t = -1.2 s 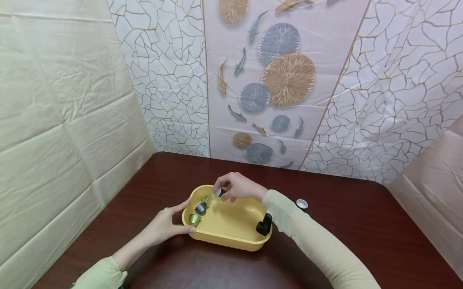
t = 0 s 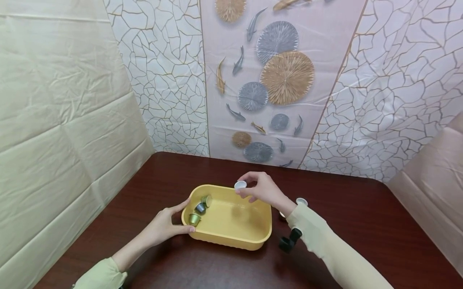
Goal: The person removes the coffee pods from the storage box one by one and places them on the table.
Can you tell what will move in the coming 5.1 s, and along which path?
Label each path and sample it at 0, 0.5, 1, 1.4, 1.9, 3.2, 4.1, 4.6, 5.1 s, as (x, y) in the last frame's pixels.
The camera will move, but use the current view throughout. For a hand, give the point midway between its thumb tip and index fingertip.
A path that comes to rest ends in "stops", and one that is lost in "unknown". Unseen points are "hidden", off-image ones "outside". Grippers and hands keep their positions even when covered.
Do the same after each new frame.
dark blue-grey coffee pod: (241, 186) (258, 190) (271, 197) (280, 202) (285, 212) (287, 228) stops
right hand: (241, 187) (258, 189) (271, 197) (280, 202) (287, 212) (290, 227) (289, 226) (293, 217) (285, 200)

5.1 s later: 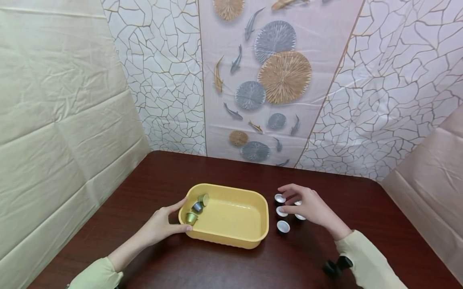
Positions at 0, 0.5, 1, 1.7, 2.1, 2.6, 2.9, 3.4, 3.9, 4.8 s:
right hand: (282, 199) (268, 187) (246, 175) (218, 176) (209, 183) (205, 195) (206, 204) (208, 206) (208, 206) (208, 198)

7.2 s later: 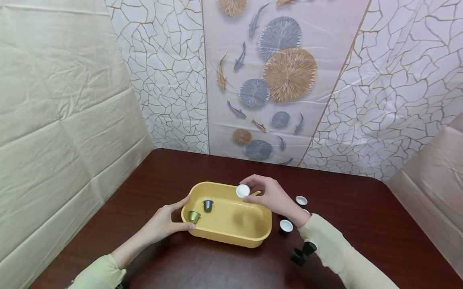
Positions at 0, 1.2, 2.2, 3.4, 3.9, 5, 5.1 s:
olive green coffee pod: (243, 191) (283, 210) (305, 224) (307, 230) stops
right hand: (246, 192) (286, 209) (307, 223) (309, 228) (308, 228) (310, 213) (308, 210)

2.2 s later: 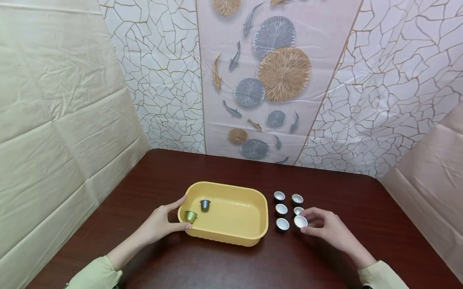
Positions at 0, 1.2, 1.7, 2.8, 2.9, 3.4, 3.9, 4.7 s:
right hand: (303, 221) (304, 226) (304, 226) (306, 211) (304, 208) (291, 193) (269, 184) (233, 178)

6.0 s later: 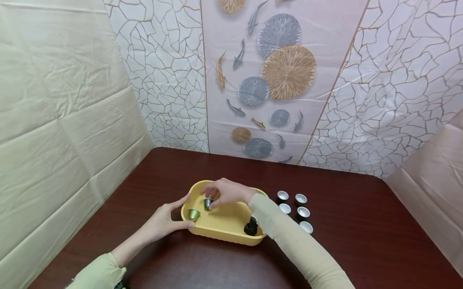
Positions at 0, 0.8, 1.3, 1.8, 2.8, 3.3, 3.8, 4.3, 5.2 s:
dark blue-grey coffee pod: (208, 204) (210, 204) (210, 203) (210, 199) (220, 190) (231, 187) (239, 188) (252, 190) (265, 192)
right hand: (209, 201) (212, 206) (212, 206) (212, 202) (221, 193) (233, 190) (240, 190) (252, 191) (265, 194)

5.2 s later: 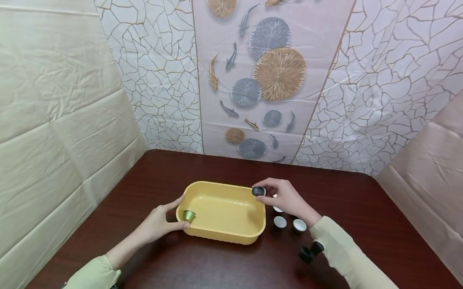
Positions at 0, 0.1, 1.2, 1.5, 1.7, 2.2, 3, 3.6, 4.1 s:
dark blue-grey coffee pod: (258, 191) (259, 192) (276, 203) (279, 212) (281, 219) (281, 231) (281, 241) stops
right hand: (258, 193) (259, 192) (276, 202) (279, 212) (282, 218) (283, 232) (283, 241) stops

